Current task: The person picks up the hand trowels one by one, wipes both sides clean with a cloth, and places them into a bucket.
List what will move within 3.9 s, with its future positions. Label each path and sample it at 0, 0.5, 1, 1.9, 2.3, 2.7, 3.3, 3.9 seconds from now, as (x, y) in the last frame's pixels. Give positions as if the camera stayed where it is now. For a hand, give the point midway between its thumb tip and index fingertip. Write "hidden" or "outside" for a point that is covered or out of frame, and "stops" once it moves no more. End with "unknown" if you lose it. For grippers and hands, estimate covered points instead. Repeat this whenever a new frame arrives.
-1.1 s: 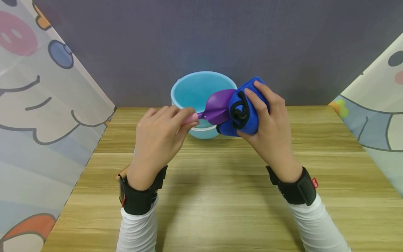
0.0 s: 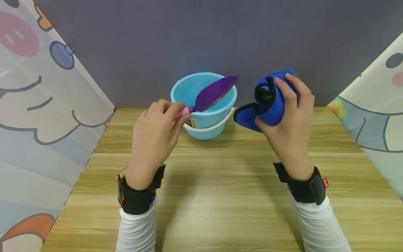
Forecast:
purple trowel with pink handle: (198, 107) (200, 111) (202, 110) (205, 109) (203, 108) (202, 108) (187, 97) (203, 101)
blue cloth with black trim: (271, 99) (251, 117) (227, 123) (236, 116) (240, 114) (244, 111) (264, 103) (268, 102)
left hand: (186, 113) (188, 114) (197, 109) (192, 107) (190, 106) (189, 106) (177, 98) (196, 102)
right hand: (270, 96) (244, 117) (217, 128) (227, 119) (231, 116) (236, 113) (259, 100) (265, 99)

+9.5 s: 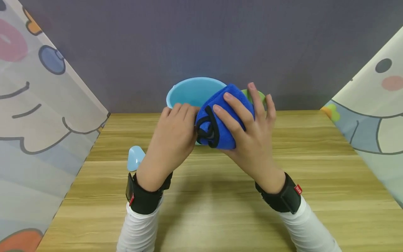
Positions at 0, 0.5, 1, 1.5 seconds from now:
blue cloth with black trim: (222, 118) (227, 115) (234, 112) (241, 108)
right hand: (211, 122) (218, 119) (223, 115) (232, 111)

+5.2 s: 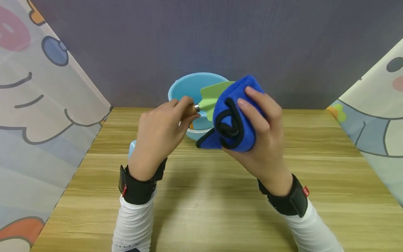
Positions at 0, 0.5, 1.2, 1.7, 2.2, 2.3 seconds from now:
green trowel with wooden handle: (202, 106) (211, 112) (209, 110) (200, 108) (199, 105) (198, 105)
blue cloth with black trim: (237, 115) (214, 121) (217, 117) (219, 114) (224, 111) (225, 110)
right hand: (230, 119) (206, 124) unknown

